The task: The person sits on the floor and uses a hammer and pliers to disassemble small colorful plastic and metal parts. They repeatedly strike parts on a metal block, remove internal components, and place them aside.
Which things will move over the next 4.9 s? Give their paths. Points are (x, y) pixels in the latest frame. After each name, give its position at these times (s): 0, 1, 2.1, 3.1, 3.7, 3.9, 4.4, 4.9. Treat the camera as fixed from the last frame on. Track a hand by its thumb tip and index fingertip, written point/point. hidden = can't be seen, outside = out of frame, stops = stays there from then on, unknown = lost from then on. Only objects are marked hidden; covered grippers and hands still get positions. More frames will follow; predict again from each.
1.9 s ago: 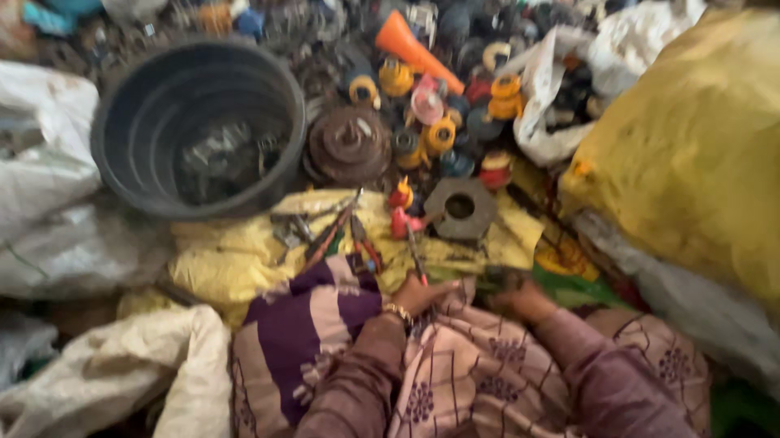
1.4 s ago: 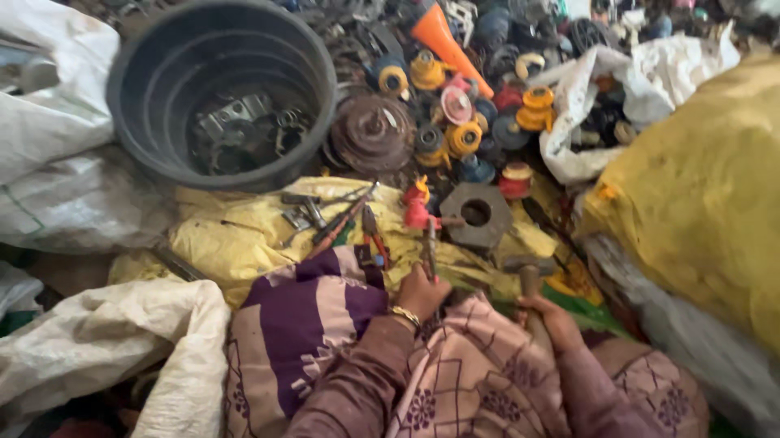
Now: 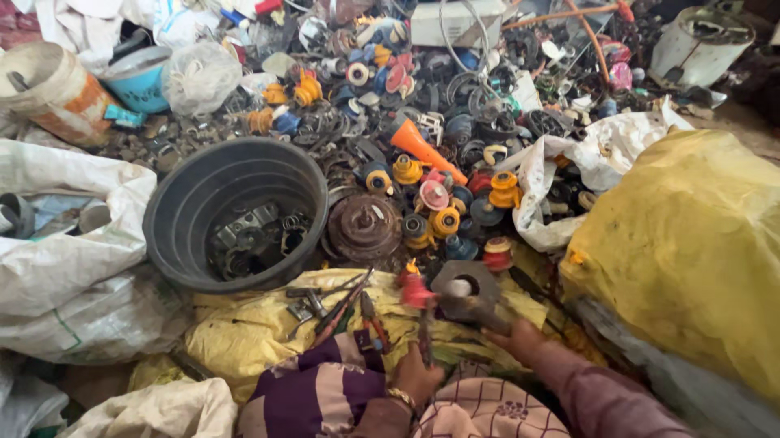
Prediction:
wooden-handled hammer: (485, 318) (498, 286) (560, 272) (769, 262) (524, 280) (582, 275) (523, 399) outside
red-handled pliers: (425, 341) (424, 338) (427, 336) (426, 340) (446, 353) (443, 345) (414, 355) (432, 376)
red gas regulator body: (417, 293) (420, 288) (418, 294) (419, 295) (453, 301) (456, 290) (436, 289) (470, 320)
left hand: (443, 361)/(423, 339) (442, 362)/(426, 351) (449, 358)/(430, 346) (447, 360)/(431, 345) (457, 377)/(446, 344) (459, 362)/(446, 344) (423, 397)/(427, 348) (428, 364)/(438, 360)
right hand: (471, 328)/(490, 306) (477, 306)/(508, 320) (544, 289)/(553, 316) (681, 283)/(644, 289) (503, 304)/(526, 321) (549, 288)/(551, 315) (497, 330)/(486, 355) (481, 331)/(468, 348)

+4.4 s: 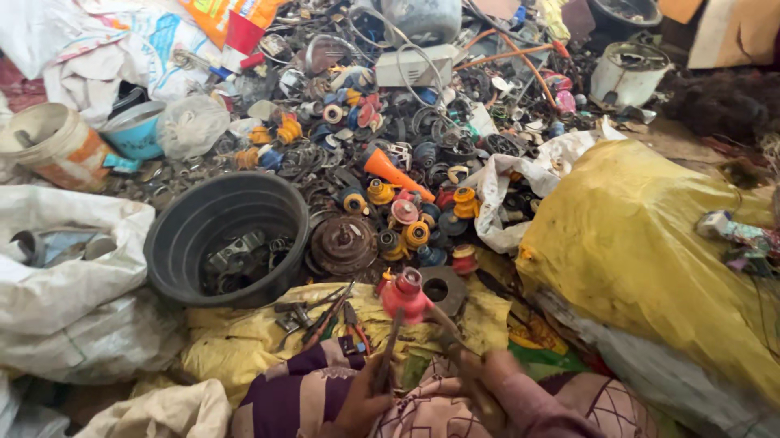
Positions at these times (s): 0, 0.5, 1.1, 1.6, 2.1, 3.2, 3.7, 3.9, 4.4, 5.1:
wooden-handled hammer: (463, 359) (452, 392) (445, 381) stops
red-handled pliers: (388, 358) (405, 376) (403, 381) hidden hidden hidden (382, 400) stops
red gas regulator body: (405, 298) (436, 324) (427, 338) (409, 388) (400, 374) (440, 376) (429, 394) (401, 381) (427, 396) (417, 392)
left hand: (397, 397)/(400, 352) (401, 366)/(411, 364) (411, 371)/(389, 340) (397, 391)/(411, 360) (422, 377)/(395, 355) (433, 397)/(419, 342) (416, 397)/(434, 350) (423, 381)/(403, 344) (425, 400)/(425, 356) (378, 377)/(400, 337)
right hand: (459, 329)/(453, 354) (445, 331)/(436, 349) (453, 347)/(455, 384) (425, 437)/outside (424, 404)/(417, 395) outside outside (421, 408)/(421, 412) outside outside

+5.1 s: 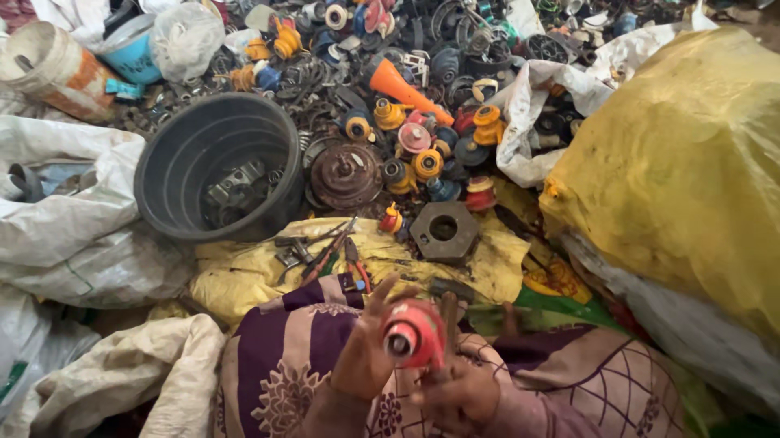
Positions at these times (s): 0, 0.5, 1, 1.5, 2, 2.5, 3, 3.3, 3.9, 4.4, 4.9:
red gas regulator body: (414, 336) outside hidden hidden hidden (380, 423) outside outside outside outside (401, 412)
left hand: (359, 325)/(395, 280) outside outside outside outside (378, 410)/(415, 399) (397, 389)/(429, 406) (404, 387)/(431, 415) (410, 386)/(433, 425) (399, 385)/(433, 416) (363, 368)/(428, 377)
right hand: (428, 401)/(432, 397) outside outside outside outside/(454, 433) (435, 362)/(419, 351) outside/(402, 432) outside outside (436, 410)/(435, 393) (456, 373)/(459, 380)

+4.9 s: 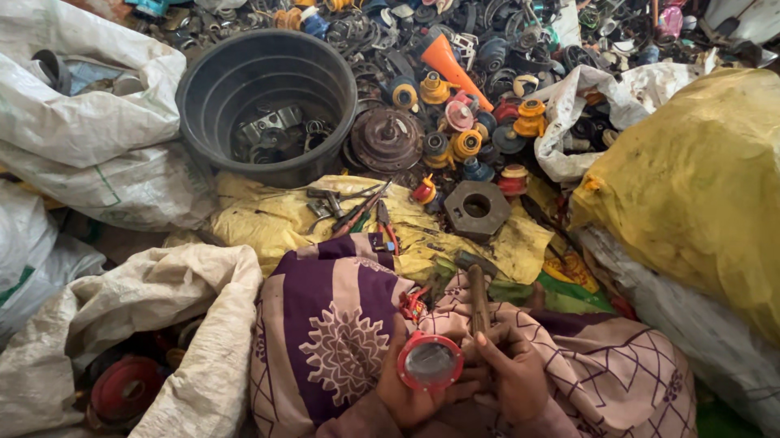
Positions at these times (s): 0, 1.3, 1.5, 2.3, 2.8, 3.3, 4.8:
red gas regulator body: (430, 364) (446, 379) (450, 383) (444, 373) (436, 382) (427, 352) (418, 344)
left hand: (398, 320)/(463, 334) (440, 357)/(457, 337) (446, 367)/(461, 341) (445, 362)/(450, 324) (445, 384)/(449, 345) (445, 373)/(427, 314) (456, 351)/(444, 323)
right hand: (484, 334)/(484, 342) (500, 328)/(473, 335) (502, 327)/(474, 333) (493, 318)/(464, 309) (479, 333)/(458, 340) (491, 337)/(461, 352) (434, 389)/(451, 400)

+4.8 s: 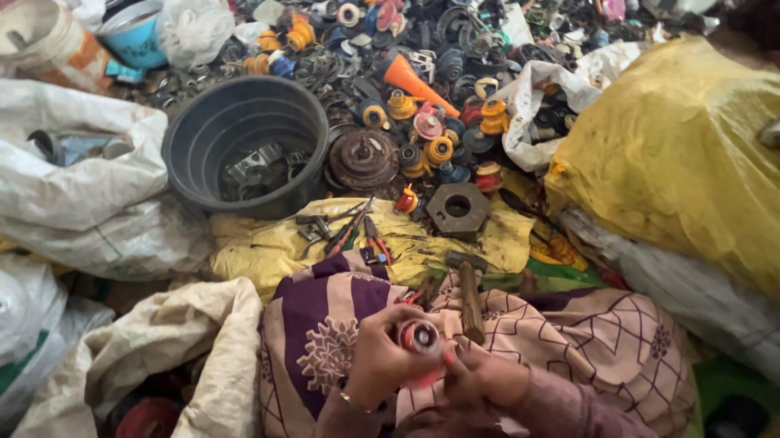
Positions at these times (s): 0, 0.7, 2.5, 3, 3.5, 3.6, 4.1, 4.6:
left hand: (449, 344)/(436, 321) (440, 349)/(421, 329) unknown
right hand: (443, 389)/(461, 397) (437, 360)/(448, 362) (470, 269)/(481, 271) (468, 270)/(476, 274) (464, 266)/(474, 271) (465, 267)/(473, 271) (465, 271)/(475, 270) (499, 214)/(507, 224)

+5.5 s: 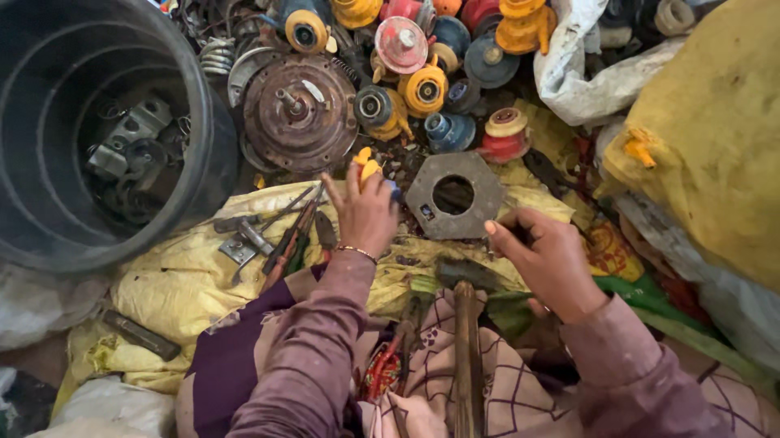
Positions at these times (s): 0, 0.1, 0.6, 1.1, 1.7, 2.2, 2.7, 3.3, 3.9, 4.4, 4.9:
small blue plastic knob: (394, 192) (394, 192) (391, 185) (363, 204) (343, 194) stops
left hand: (390, 206)/(383, 190) (379, 198)/(367, 189) (387, 207)/(398, 181) (365, 206)/(361, 190) (348, 270)/(345, 267) (385, 239)/(377, 235) (398, 233)/(391, 229) (406, 224)/(399, 219) (427, 247)/(421, 238) (402, 213)/(397, 210) (394, 164)/(389, 170)

